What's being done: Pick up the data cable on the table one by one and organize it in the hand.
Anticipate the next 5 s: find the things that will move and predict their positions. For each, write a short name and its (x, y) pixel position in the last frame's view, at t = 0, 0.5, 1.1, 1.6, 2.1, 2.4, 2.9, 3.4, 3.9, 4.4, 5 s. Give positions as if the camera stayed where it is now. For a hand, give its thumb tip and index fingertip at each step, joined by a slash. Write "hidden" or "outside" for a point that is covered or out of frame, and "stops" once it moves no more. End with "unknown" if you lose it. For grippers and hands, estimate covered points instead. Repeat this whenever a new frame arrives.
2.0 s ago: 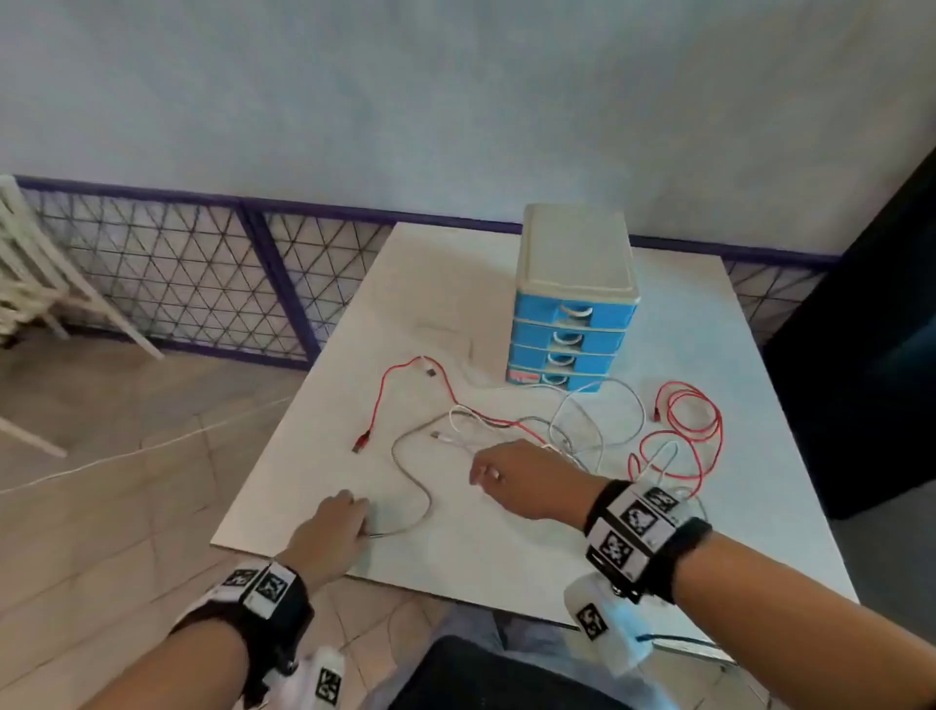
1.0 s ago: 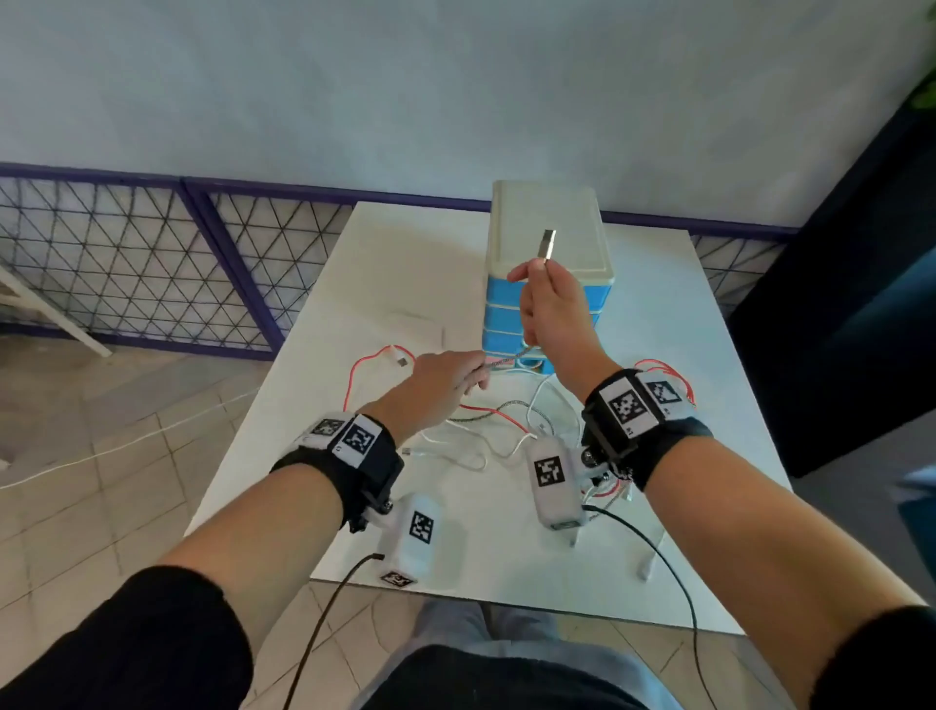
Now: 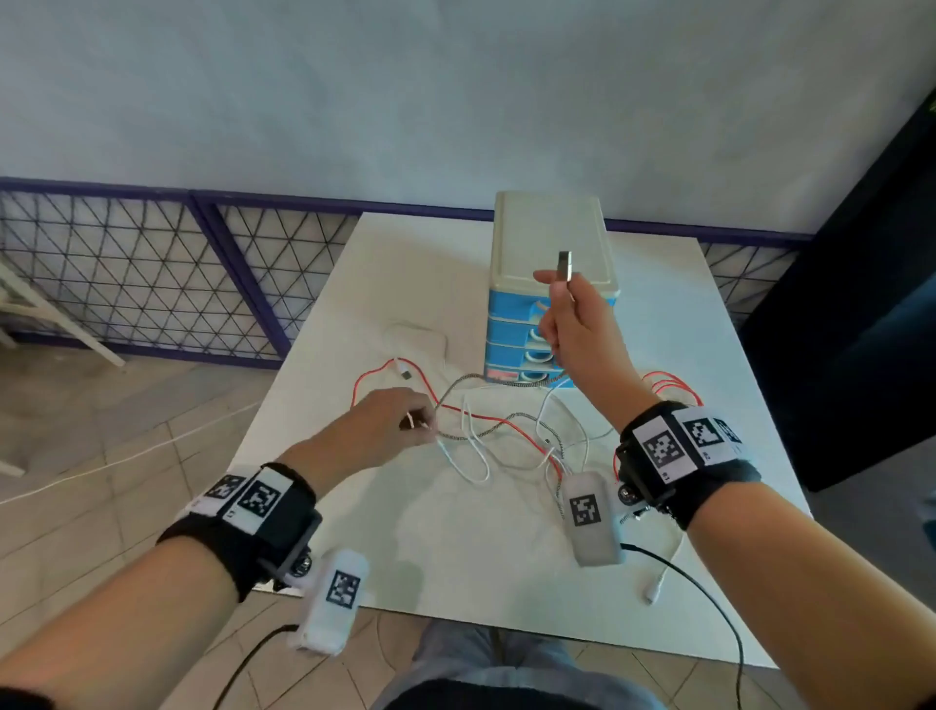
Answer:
bunch of red, white and grey data cables: (505, 417) (508, 395) (544, 415) (543, 419) (523, 400) (518, 402) (498, 393) (494, 391) (508, 405) (510, 389) (529, 391)
left hand: (434, 435)/(431, 434) (492, 289)/(494, 289) (489, 414)/(515, 423) (503, 419)/(508, 413) (474, 435)/(463, 406) (344, 440)/(332, 433) (364, 345)/(369, 341) (494, 302)/(489, 286) (376, 382)/(403, 368) (411, 346)/(409, 357) (537, 308)/(533, 330)
right hand: (558, 282)/(534, 285) (492, 322)/(482, 348) (572, 288)/(558, 309) (589, 298)/(574, 319) (567, 268)/(549, 290) (552, 284)/(530, 307) (514, 298)/(493, 318) (504, 307)/(491, 330) (515, 311)/(502, 327) (526, 310)/(507, 322) (540, 306)/(516, 319)

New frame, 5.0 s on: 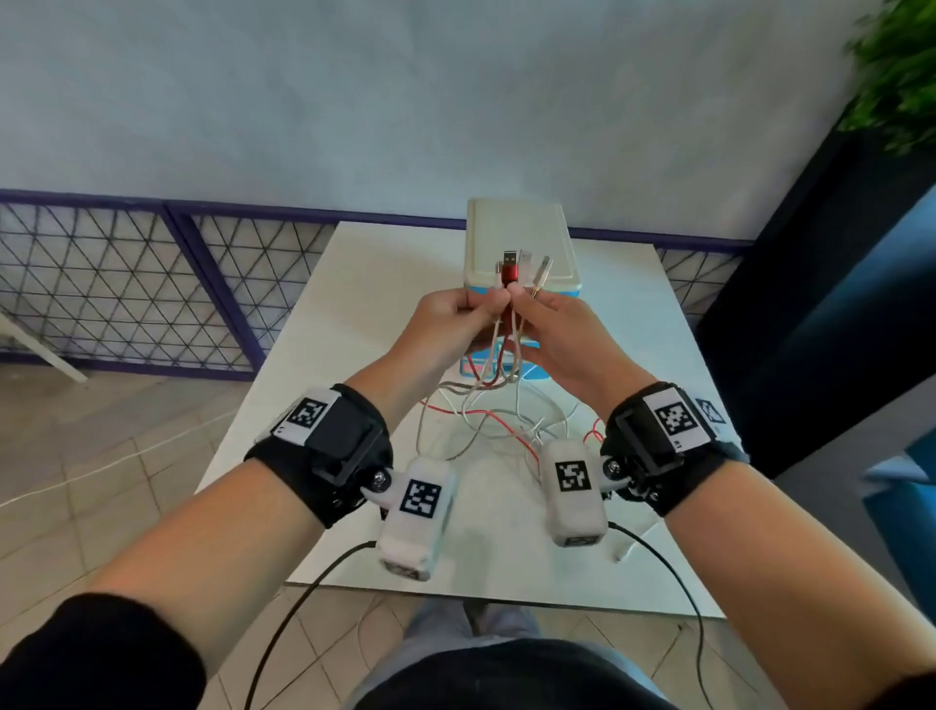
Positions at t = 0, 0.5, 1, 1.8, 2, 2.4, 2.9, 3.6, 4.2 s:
bunch of red, white and grey data cables: (500, 366) (511, 376) (560, 363) (587, 396) (580, 392) (575, 391) (578, 407) (588, 396) (526, 389)
left hand: (505, 291)/(502, 311) (539, 294)/(548, 337) (564, 397)/(543, 398) (546, 481)/(547, 484) (558, 440)/(560, 453) (545, 421)/(546, 425) (559, 451)/(565, 461) (612, 447)/(615, 462) (462, 311)/(475, 314)
right hand: (507, 289)/(487, 302) (530, 301)/(500, 308) (574, 272)/(557, 289) (620, 290)/(603, 307) (610, 287)/(595, 306) (599, 298)/(586, 322) (596, 311)/(586, 334) (602, 307)/(598, 327) (529, 338)/(545, 359)

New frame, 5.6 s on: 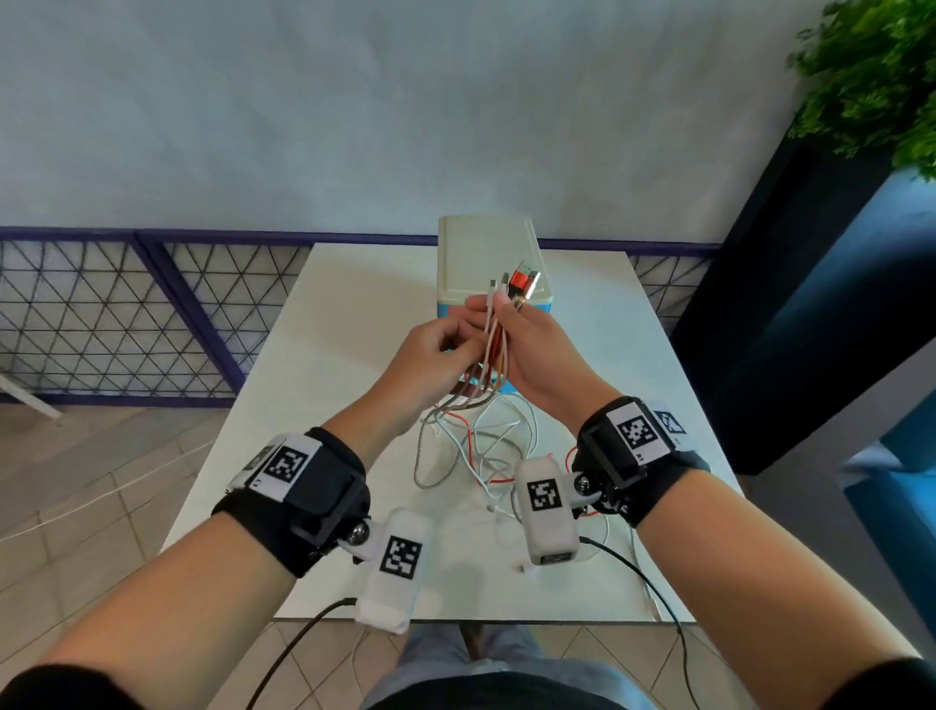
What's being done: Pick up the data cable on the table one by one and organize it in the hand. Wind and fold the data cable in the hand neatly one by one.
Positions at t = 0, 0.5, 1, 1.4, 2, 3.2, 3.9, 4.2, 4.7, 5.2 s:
bunch of red, white and grey data cables: (486, 381) (480, 392) (499, 377) (493, 371) (512, 400) (477, 390) (474, 319) (475, 318) (471, 333) (502, 371)
left hand: (486, 334)/(491, 346) (496, 317)/(519, 347) (507, 382)/(479, 413) (465, 364)/(479, 388) (473, 369)/(467, 383) (481, 350)/(469, 366) (413, 399)/(406, 409) (368, 397)/(357, 403) (370, 357)/(358, 310) (488, 328)/(476, 366)
right hand: (497, 295)/(466, 307) (483, 298)/(463, 326) (567, 271)/(546, 295) (585, 258)/(568, 283) (523, 299)/(485, 305) (476, 341)/(481, 375) (554, 252)/(535, 282) (530, 286)/(519, 319) (534, 306)/(529, 338) (493, 339)/(485, 368)

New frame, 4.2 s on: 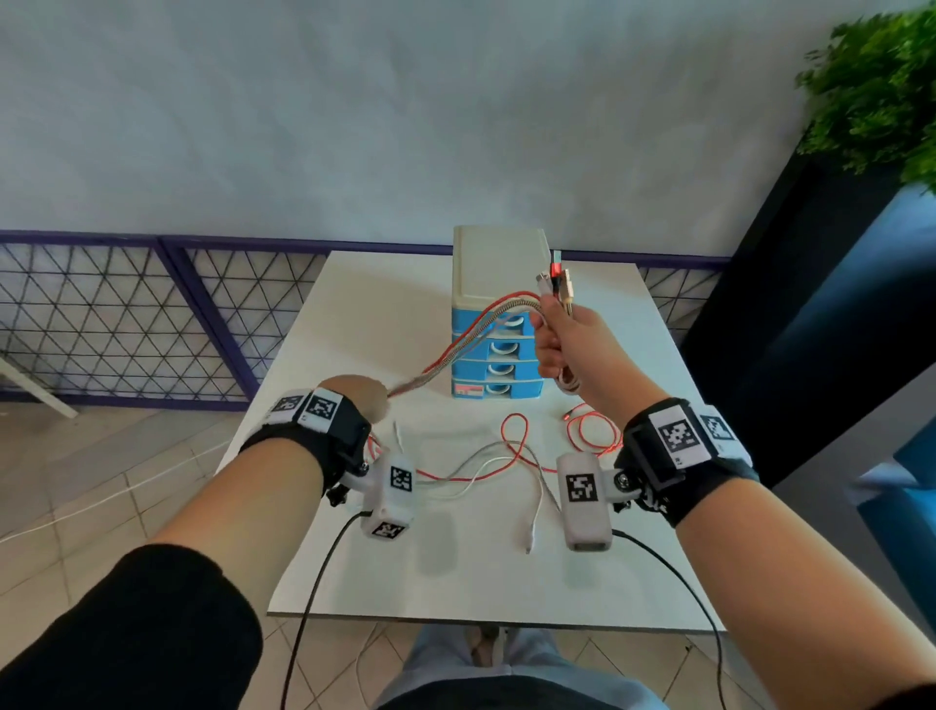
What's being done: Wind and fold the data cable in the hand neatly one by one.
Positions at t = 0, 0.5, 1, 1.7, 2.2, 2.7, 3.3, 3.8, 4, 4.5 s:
bunch of red, white and grey data cables: (490, 322) (486, 337) (516, 373) (516, 355) (526, 367) (526, 375) (535, 387) (542, 379) (542, 379) (543, 390)
left hand: (384, 398)/(372, 404) (387, 359)/(376, 314) (503, 331)/(491, 368) (493, 343)/(488, 374) (515, 360)/(511, 363) (534, 418)/(517, 448) (535, 412)/(513, 436) (527, 396)/(511, 424) (524, 402)/(512, 429) (503, 413)/(504, 440)
right hand: (545, 291)/(534, 322) (548, 311)/(543, 342) (509, 342)/(500, 369) (528, 320)/(527, 346) (496, 325)/(493, 351) (536, 297)/(522, 326) (534, 289)/(537, 316) (535, 313)/(544, 319) (543, 309)/(550, 312) (562, 309)/(565, 313)

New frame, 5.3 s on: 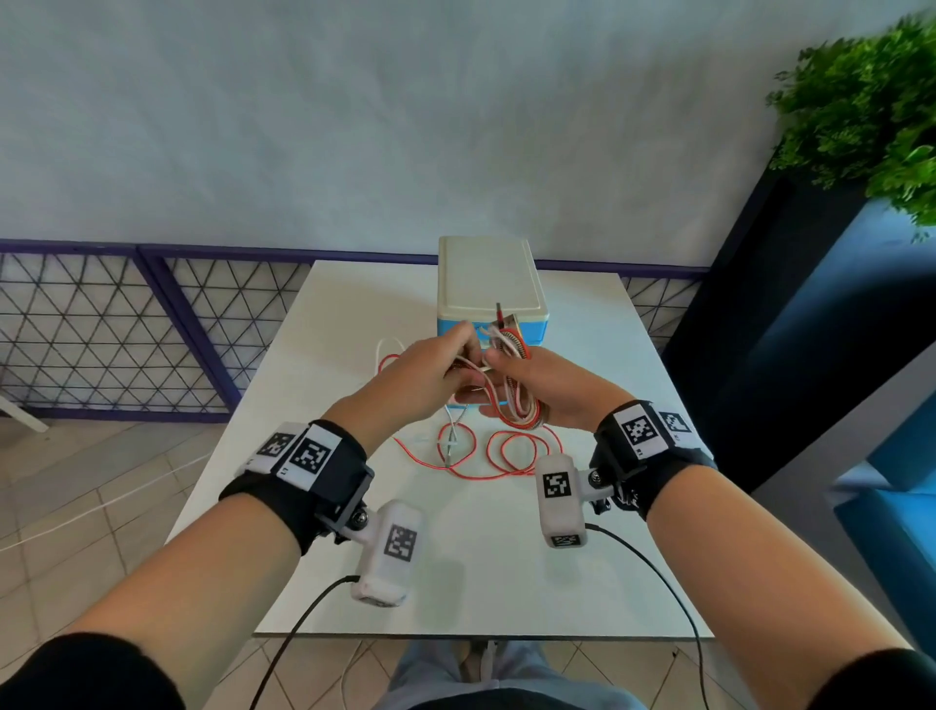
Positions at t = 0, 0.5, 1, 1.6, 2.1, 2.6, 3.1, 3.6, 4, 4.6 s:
bunch of red, white and grey data cables: (506, 384) (501, 392) (498, 388) (501, 364) (500, 353) (497, 339) (500, 309) (515, 308) stops
left hand: (476, 373)/(473, 363) (481, 379)/(463, 351) (460, 361)/(458, 387) (423, 414)/(417, 425) (425, 425)/(404, 415) (405, 400)/(407, 403) (397, 422)/(379, 402) (362, 430)/(362, 440) (338, 431)/(350, 436) (389, 409)/(394, 420)
right hand: (483, 353)/(464, 370) (479, 395)/(465, 396) (471, 382)/(462, 392) (506, 345)/(500, 359) (503, 335)/(493, 349) (507, 325)/(500, 341) (515, 285)/(504, 299) (535, 292)/(521, 299) (548, 300)/(534, 307) (542, 308)/(527, 310)

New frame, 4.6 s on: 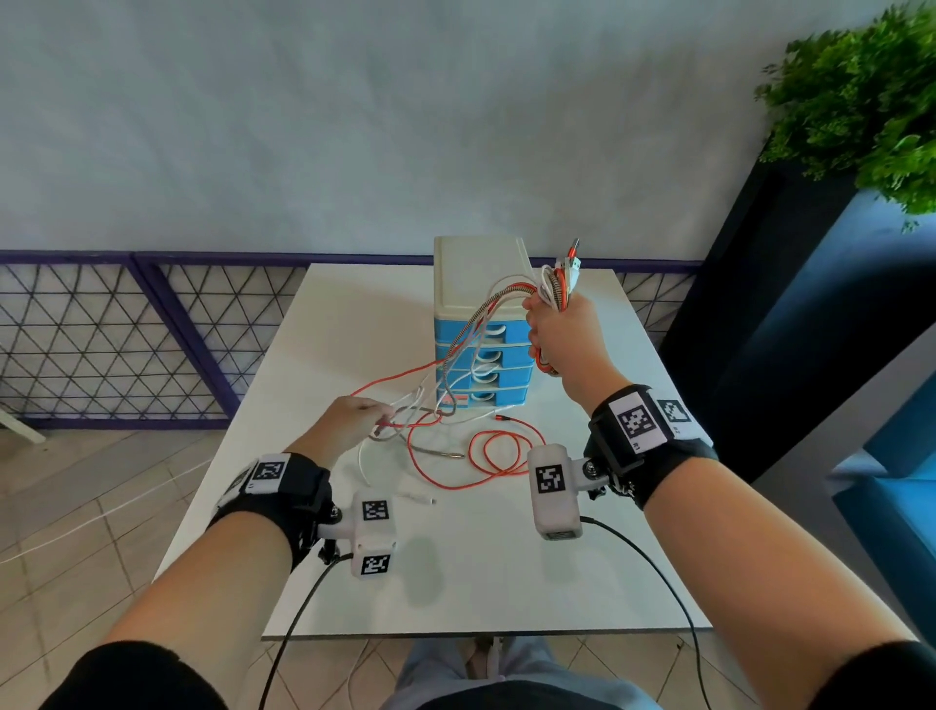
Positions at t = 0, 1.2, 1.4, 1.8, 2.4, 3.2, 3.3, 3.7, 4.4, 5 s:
bunch of red, white and grey data cables: (515, 310) (493, 331) (496, 335) (516, 322) (506, 333) (510, 359) (510, 360) (509, 361) (510, 360) (519, 359)
left hand: (389, 409)/(394, 421) (413, 405)/(421, 392) (407, 410)/(409, 412) (384, 432)/(372, 438) (371, 393)/(360, 421) (484, 320)/(466, 360) (483, 316)/(465, 358) (460, 335)/(452, 366) (462, 354)/(463, 380) (537, 326)/(553, 334)
right hand: (538, 305)/(523, 308) (480, 311)/(476, 329) (487, 314)/(483, 330) (517, 301)/(511, 315) (508, 314)/(501, 329) (492, 355)/(477, 362) (491, 349)/(478, 362) (495, 339)/(488, 357) (504, 331)/(494, 350) (497, 317)/(478, 347)

